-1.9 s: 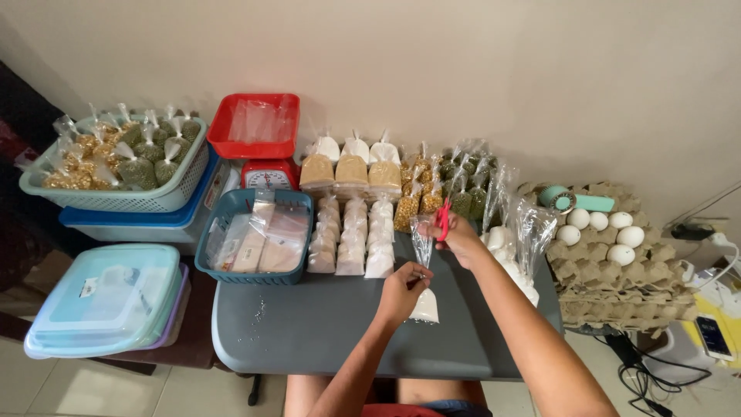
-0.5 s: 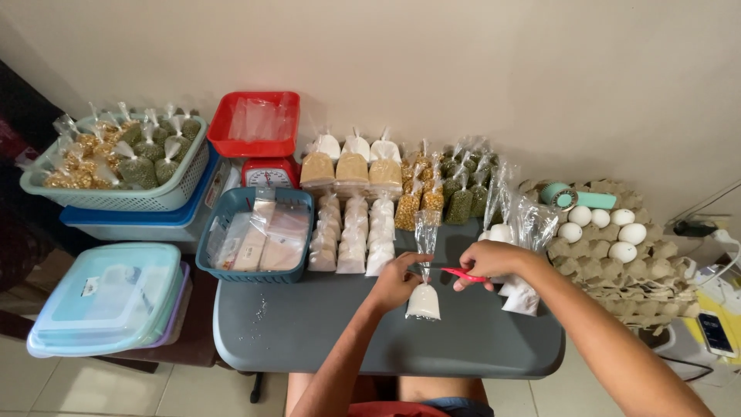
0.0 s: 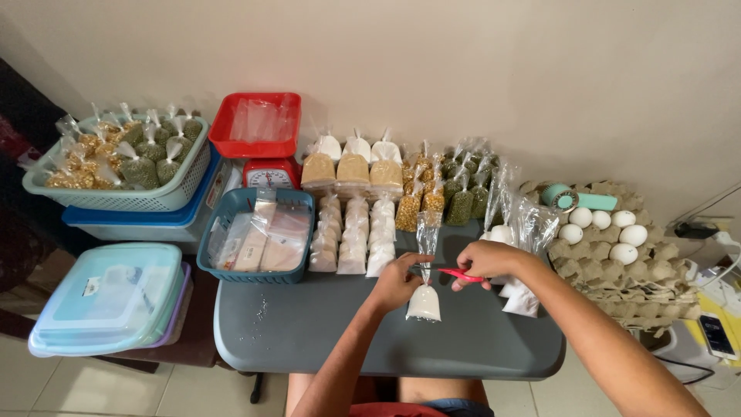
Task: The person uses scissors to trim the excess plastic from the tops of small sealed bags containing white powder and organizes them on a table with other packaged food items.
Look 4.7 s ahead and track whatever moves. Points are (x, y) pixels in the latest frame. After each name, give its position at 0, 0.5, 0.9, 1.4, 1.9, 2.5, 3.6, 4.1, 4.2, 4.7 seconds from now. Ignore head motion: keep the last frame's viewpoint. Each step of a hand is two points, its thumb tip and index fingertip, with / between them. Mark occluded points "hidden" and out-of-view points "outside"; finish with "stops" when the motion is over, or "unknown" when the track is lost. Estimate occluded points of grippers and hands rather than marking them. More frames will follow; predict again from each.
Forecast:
red scissors: (459, 275) (456, 274) (455, 272) (449, 254) (453, 258) (453, 257) (458, 256) stops
clear plastic offcut: hidden hidden (422, 232) (378, 190) (236, 77) (253, 107) hidden hidden hidden hidden
left hand: (419, 282)/(436, 260) (419, 282)/(435, 261) (413, 276)/(430, 256) (377, 221)/(382, 214) (263, 122)/(245, 96) (267, 114)/(240, 118) unknown
right hand: (459, 292)/(473, 285) (461, 290)/(472, 285) (461, 285)/(469, 286) (434, 257)/(444, 266) (437, 259)/(446, 267) (439, 257)/(446, 265) (443, 255)/(450, 263) stops

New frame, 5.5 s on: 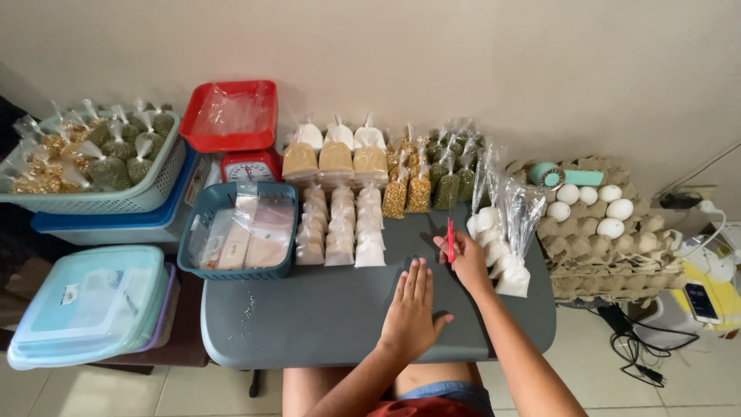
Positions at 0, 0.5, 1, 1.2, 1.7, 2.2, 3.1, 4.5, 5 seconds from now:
small bag of white powder: hidden hidden (413, 286) (414, 286) (415, 288) (416, 289) (317, 262) (306, 266) (306, 266)
left hand: (453, 315)/(430, 270) (417, 295)/(418, 269) (402, 282)/(398, 267) (440, 296)/(428, 259) (454, 314)/(427, 268) (420, 290)/(405, 274) (315, 267)/(317, 252) (375, 265)/(371, 237) (520, 277)/(523, 269)

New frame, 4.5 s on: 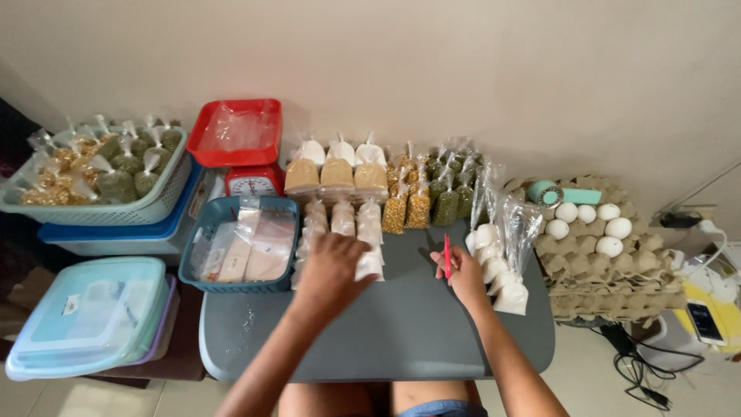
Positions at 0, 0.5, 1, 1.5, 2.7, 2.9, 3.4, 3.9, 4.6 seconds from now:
small bag of white powder: (512, 298) (520, 295) (528, 292) (430, 303) (424, 291) (425, 293) (421, 289) (423, 291) (426, 295)
left hand: (372, 279)/(369, 251) (517, 293)/(521, 285) (528, 295)/(532, 286) (427, 280)/(431, 268) (439, 308)/(413, 269) (440, 314)/(418, 273) (430, 295)/(426, 278) (412, 296)/(415, 277) (445, 322)/(432, 278)

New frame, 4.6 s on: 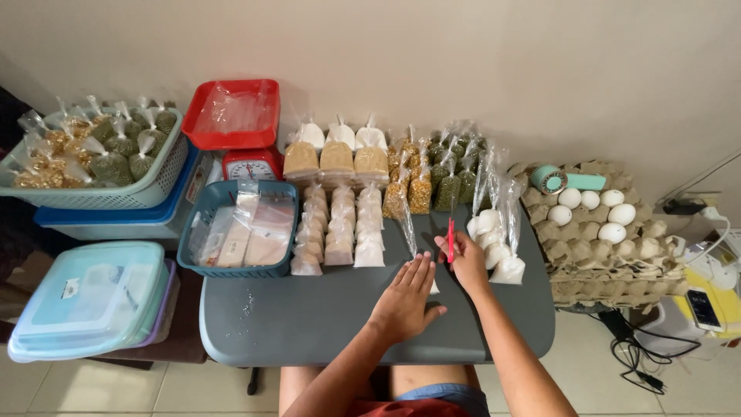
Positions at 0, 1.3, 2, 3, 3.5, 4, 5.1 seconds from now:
red scissors: (450, 239) (451, 238) (450, 240) (432, 228) (446, 194) (459, 178) (461, 255)
left hand: (446, 308)/(433, 264) (452, 314)/(420, 267) (461, 308)/(434, 262) (427, 260)/(429, 264) (420, 260)/(431, 262) (420, 261)/(430, 262) (416, 267)/(433, 243)
right hand: (437, 238)/(441, 250) (437, 238)/(441, 251) (437, 239)/(442, 251) (410, 239)/(421, 230) (423, 203)/(431, 195) (435, 185)/(445, 179) (459, 272)/(472, 264)

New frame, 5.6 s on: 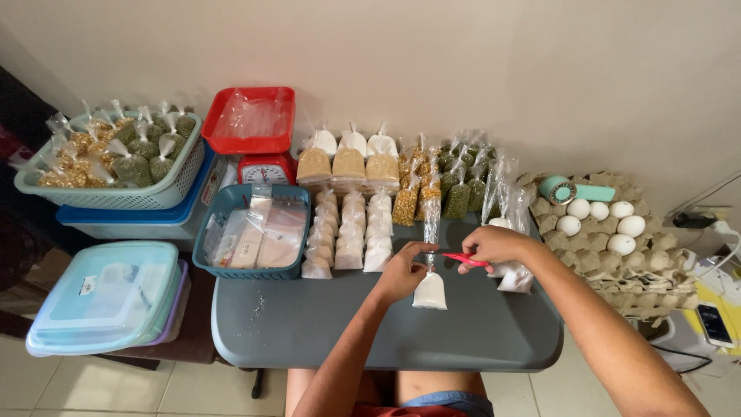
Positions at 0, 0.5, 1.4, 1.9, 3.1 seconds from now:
red scissors: (462, 258) (461, 257) (454, 246) stops
clear plastic offcut: hidden (425, 219) (239, 73) (238, 102) hidden
left hand: (421, 271)/(439, 248) (421, 270)/(435, 245) (263, 108)/(257, 96) (271, 114)/(266, 111) (456, 327)/(441, 280)
right hand: (465, 273)/(473, 268) (465, 268)/(470, 270) (442, 245)/(452, 252) stops

